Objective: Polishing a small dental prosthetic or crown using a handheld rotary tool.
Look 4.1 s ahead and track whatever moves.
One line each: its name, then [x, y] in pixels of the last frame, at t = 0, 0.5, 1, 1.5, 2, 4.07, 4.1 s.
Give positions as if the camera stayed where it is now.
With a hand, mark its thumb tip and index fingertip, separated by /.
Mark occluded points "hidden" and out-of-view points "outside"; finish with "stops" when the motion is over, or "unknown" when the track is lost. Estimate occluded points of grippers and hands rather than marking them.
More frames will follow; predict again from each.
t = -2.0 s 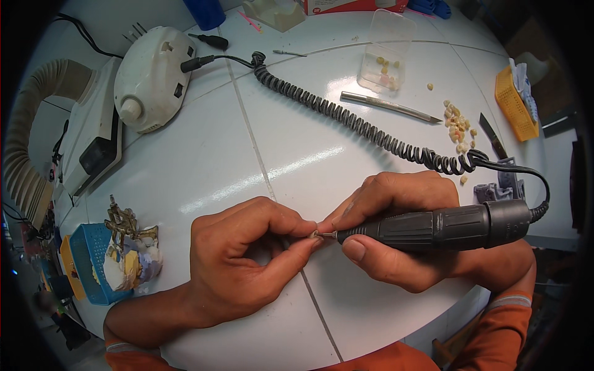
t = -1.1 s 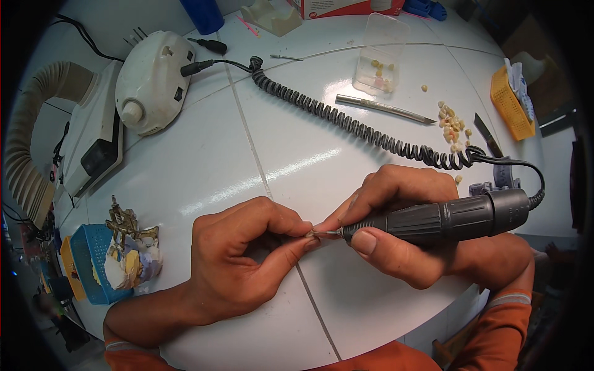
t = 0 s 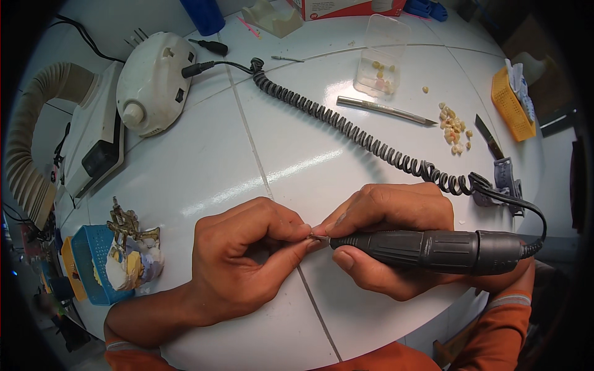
dark gray rotary handpiece with coiled cord: [427, 250] [431, 236] [428, 235] [430, 240] [431, 238] [430, 231] [430, 231]
right hand: [340, 252]/[339, 235] [353, 248]/[346, 230] [350, 248]/[345, 229] [344, 249]/[344, 232] [352, 250]/[348, 231] stops

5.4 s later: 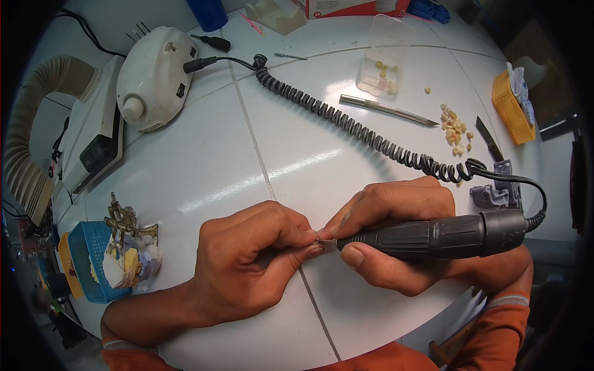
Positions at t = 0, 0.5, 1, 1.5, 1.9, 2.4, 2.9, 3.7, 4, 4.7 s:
dark gray rotary handpiece with coiled cord: [431, 238] [431, 245] [436, 232] [437, 176] [435, 175] [435, 174] [438, 178] [432, 189] [431, 190] [430, 193]
small single dental crown: [316, 240] [318, 239] [316, 237] hidden hidden hidden [287, 212] [298, 210] [300, 213] [300, 215]
left hand: [309, 246]/[300, 247] [309, 246]/[302, 246] [304, 243]/[301, 240] [292, 235]/[299, 226] [283, 236]/[302, 222] [278, 233]/[302, 224] [281, 213]/[290, 201] [293, 214]/[295, 202] [290, 218]/[292, 205] [295, 218]/[293, 208]
right hand: [352, 254]/[350, 236] [347, 253]/[346, 236] [364, 246]/[359, 227] [376, 184]/[354, 174] [375, 179]/[354, 169] [375, 181]/[354, 169] [378, 184]/[357, 169] [370, 203]/[350, 187] [369, 211]/[353, 191] [367, 213]/[346, 192]

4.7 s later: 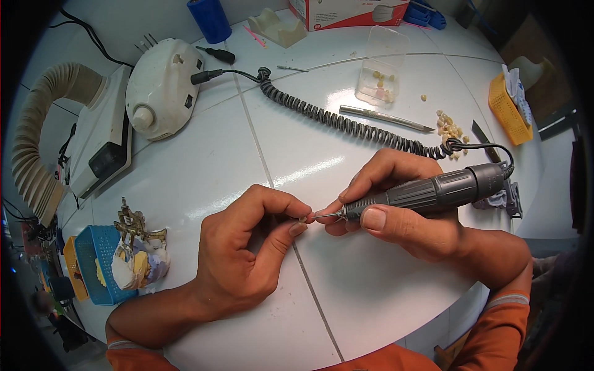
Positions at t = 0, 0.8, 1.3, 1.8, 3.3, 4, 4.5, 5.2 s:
dark gray rotary handpiece with coiled cord: [424, 195] [425, 195] [424, 196] [423, 196] [392, 274] [393, 266] [386, 263] [428, 206]
ivory multi-tooth dental bridge: hidden hidden hidden hidden [427, 120] [427, 120] [435, 119] [346, 71]
left hand: [298, 222]/[296, 213] [294, 225]/[294, 213] [299, 226]/[297, 215] [297, 226]/[298, 216] [357, 73]/[359, 72] [413, 105]/[420, 99] [422, 119]/[427, 109] [353, 83]/[336, 54]
right hand: [365, 215]/[346, 197] [365, 217]/[346, 199] [365, 219]/[346, 200] [361, 220]/[345, 202] [334, 308]/[333, 294] [333, 302]/[339, 288] [330, 303]/[332, 286] [365, 264]/[344, 241]

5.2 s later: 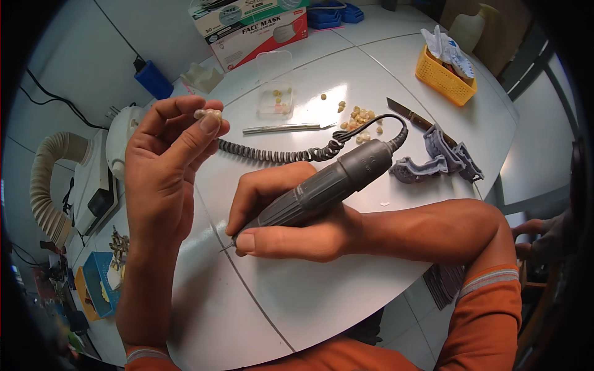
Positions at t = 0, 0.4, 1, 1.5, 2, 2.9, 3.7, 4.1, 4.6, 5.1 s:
dark gray rotary handpiece with coiled cord: [316, 193] [314, 169] [293, 172] [285, 192] [286, 204] [296, 215] [293, 219] [293, 220] [299, 219] [291, 220]
ivory multi-tooth dental bridge: [208, 114] [202, 222] [221, 241] [213, 242] [219, 236] [224, 242] stops
left hand: [218, 119]/[210, 101] [205, 227]/[201, 204] [222, 255]/[223, 225] [218, 254]/[216, 224] [221, 250]/[219, 219] [227, 253]/[223, 233] [226, 256]/[223, 239] stops
right hand: [250, 246]/[244, 232] [269, 192]/[257, 190] [253, 185]/[252, 180] [250, 214]/[247, 205] [243, 228]/[243, 217] [248, 240]/[250, 230] [242, 246]/[241, 234] [242, 246]/[241, 234] [248, 247]/[250, 235] [241, 246]/[243, 234]

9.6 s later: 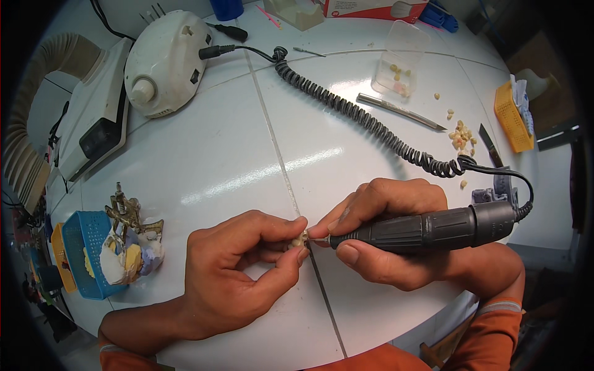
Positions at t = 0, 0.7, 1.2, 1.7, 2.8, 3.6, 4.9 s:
dark gray rotary handpiece with coiled cord: [422, 232] [422, 233] [422, 233] [424, 234] [428, 247] [421, 265] [421, 266]
left hand: [296, 255]/[300, 228] [298, 255]/[302, 227] [297, 256]/[301, 228] [294, 255]/[300, 227] [303, 256]/[302, 226] [300, 254]/[290, 238] [296, 253]/[292, 239]
right hand: [345, 253]/[347, 237] [345, 254]/[347, 238] [344, 253]/[346, 236] [348, 253]/[349, 233] [351, 262]/[345, 237] [339, 266]/[347, 246] [337, 273]/[345, 249]

